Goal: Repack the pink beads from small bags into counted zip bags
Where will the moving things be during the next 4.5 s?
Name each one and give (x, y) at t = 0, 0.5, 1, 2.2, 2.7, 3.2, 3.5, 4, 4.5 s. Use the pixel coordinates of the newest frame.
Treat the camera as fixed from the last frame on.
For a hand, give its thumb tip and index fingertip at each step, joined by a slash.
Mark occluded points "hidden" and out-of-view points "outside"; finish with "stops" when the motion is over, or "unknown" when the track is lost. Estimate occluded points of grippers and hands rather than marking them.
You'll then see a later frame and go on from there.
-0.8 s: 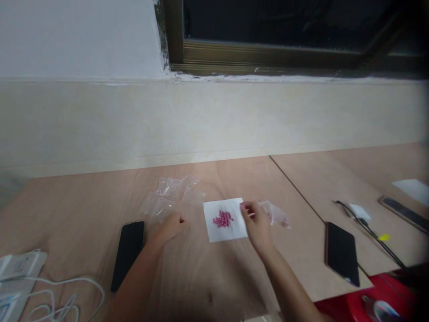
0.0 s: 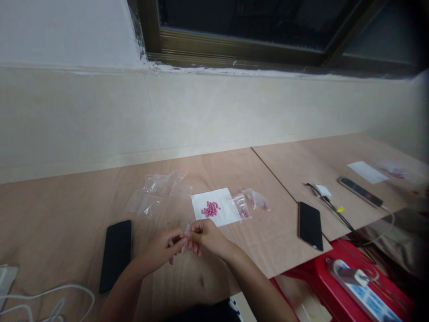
small clear zip bag: (186, 238) (181, 232) (188, 226) (187, 220) stops
left hand: (187, 241)/(185, 248) (174, 236)/(183, 220) (191, 236)/(192, 216) (187, 230)/(189, 214) (189, 228)/(192, 213) (191, 227)/(192, 212) (190, 226)/(193, 212) stops
right hand: (182, 235)/(189, 242) (191, 236)/(193, 237) (212, 210)/(210, 218) (221, 207)/(218, 207) (215, 204)/(212, 203) (215, 202)/(214, 204) (205, 208)/(201, 207) (211, 202)/(210, 204) (212, 200)/(209, 203)

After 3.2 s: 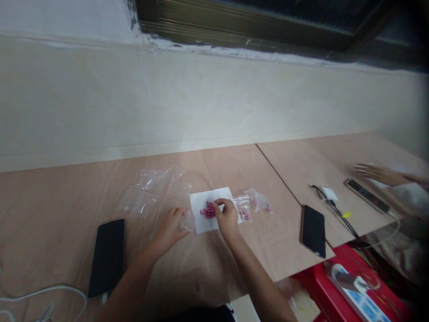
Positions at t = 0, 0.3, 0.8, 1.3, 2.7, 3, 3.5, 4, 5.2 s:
small clear zip bag: (186, 222) (186, 221) (186, 221) (183, 221) (181, 220) (169, 221) (164, 223) (174, 225) (178, 223)
left hand: (187, 230)/(190, 214) (187, 228)/(190, 213) (187, 228)/(189, 213) (184, 228)/(187, 214) (183, 227)/(184, 213) (171, 228)/(171, 214) (166, 231)/(167, 216) (175, 233)/(177, 217) (179, 231)/(182, 217)
right hand: (215, 203)/(213, 205) (203, 210)/(200, 209) (211, 203)/(209, 206) (211, 200)/(208, 203) (203, 211)/(199, 211) (192, 213)/(191, 207) (171, 218)/(167, 220) (206, 210)/(202, 210) (198, 209)/(195, 212)

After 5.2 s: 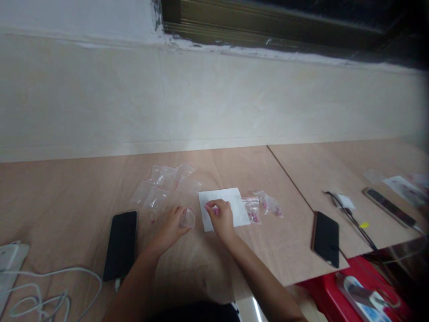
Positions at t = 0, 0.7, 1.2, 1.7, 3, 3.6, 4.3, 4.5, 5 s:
small clear zip bag: (187, 218) (150, 227) (161, 226) (187, 219) (192, 236) (193, 226) (194, 228) (198, 227) (268, 196)
left hand: (188, 226)/(191, 212) (156, 233)/(154, 217) (168, 232)/(165, 219) (194, 223)/(187, 213) (190, 224)/(192, 230) (187, 220)/(189, 226) (184, 222)/(185, 229) (184, 218)/(187, 223) (179, 185)/(181, 184)

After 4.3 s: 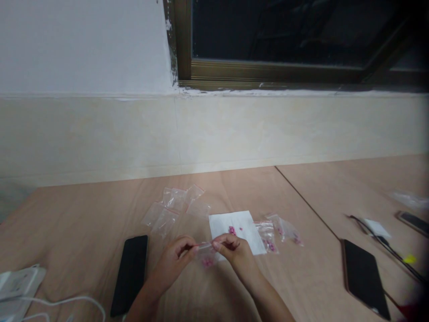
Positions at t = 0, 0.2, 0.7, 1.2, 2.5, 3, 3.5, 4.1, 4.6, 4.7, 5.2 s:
small clear zip bag: (207, 254) (211, 253) (284, 221) (289, 225) stops
small clear zip bag: (192, 196) (192, 196) (193, 194) (201, 212) (208, 258) (206, 247) (209, 238) stops
left hand: (197, 247)/(198, 254) (197, 242)/(199, 248) (190, 207)/(192, 206) (196, 220)/(193, 212) (202, 259)/(197, 265) (201, 251)/(209, 239) (211, 250)/(211, 231) (211, 246)/(210, 231) stops
right hand: (214, 243)/(216, 246) (221, 238)/(223, 242) (293, 206)/(290, 208) (215, 228)/(215, 228) (208, 259)/(214, 265) (213, 251)/(218, 257) (241, 224)/(241, 227) (225, 231)/(221, 230) (236, 228)/(233, 230) (237, 227)/(234, 229) (232, 224)/(228, 224)

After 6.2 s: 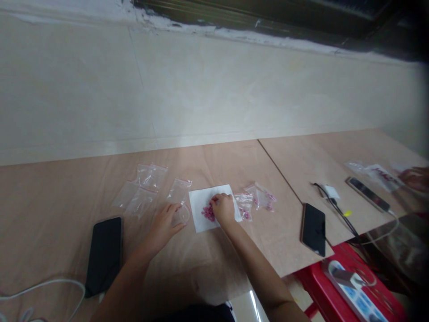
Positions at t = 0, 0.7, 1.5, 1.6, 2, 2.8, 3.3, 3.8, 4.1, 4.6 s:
small clear zip bag: (181, 216) (180, 215) (180, 216) (181, 216) (183, 217) (182, 216) (184, 216) (178, 220) (177, 224) (177, 251)
left hand: (183, 222)/(183, 209) (182, 222)/(182, 209) (181, 222)/(181, 210) (183, 222)/(183, 210) (186, 223)/(185, 211) (184, 223)/(184, 210) (186, 223)/(186, 209) (181, 227)/(181, 212) (184, 227)/(183, 214) (174, 251)/(183, 230)
right hand: (214, 199)/(210, 203) (212, 200)/(209, 203) (206, 211)/(201, 212) (203, 209)/(199, 211) (203, 209)/(201, 207) (208, 210)/(205, 211) (201, 211)/(198, 209) (206, 212)/(202, 213) (190, 218)/(185, 216) (186, 233)/(187, 231)

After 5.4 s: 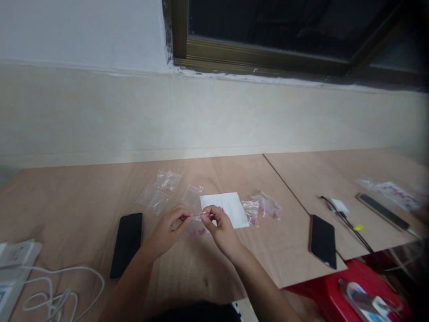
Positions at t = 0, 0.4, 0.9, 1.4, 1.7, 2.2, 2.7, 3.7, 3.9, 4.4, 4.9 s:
small clear zip bag: (196, 225) (201, 228) (210, 225) (260, 201) stops
small clear zip bag: (192, 196) (192, 196) (192, 196) (193, 192) (199, 210) (188, 235) (195, 237) (193, 226) (195, 222) (194, 218) (195, 217)
left hand: (191, 219)/(193, 223) (197, 223)/(199, 227) (196, 217)/(199, 222) (187, 198)/(190, 195) (189, 214)/(190, 215) (187, 232)/(184, 225) (196, 237)/(194, 244) (194, 237)/(198, 213) (199, 229)/(202, 212) (198, 223)/(200, 210) (198, 222)/(199, 209)
right hand: (201, 217)/(202, 219) (201, 221)/(203, 224) (221, 213)/(221, 218) (264, 187)/(268, 184) (208, 204)/(208, 200) (196, 227)/(200, 232) (194, 230)/(198, 236) (201, 225)/(206, 226) (209, 207)/(212, 216) (222, 202)/(220, 205) (222, 206)/(219, 207)

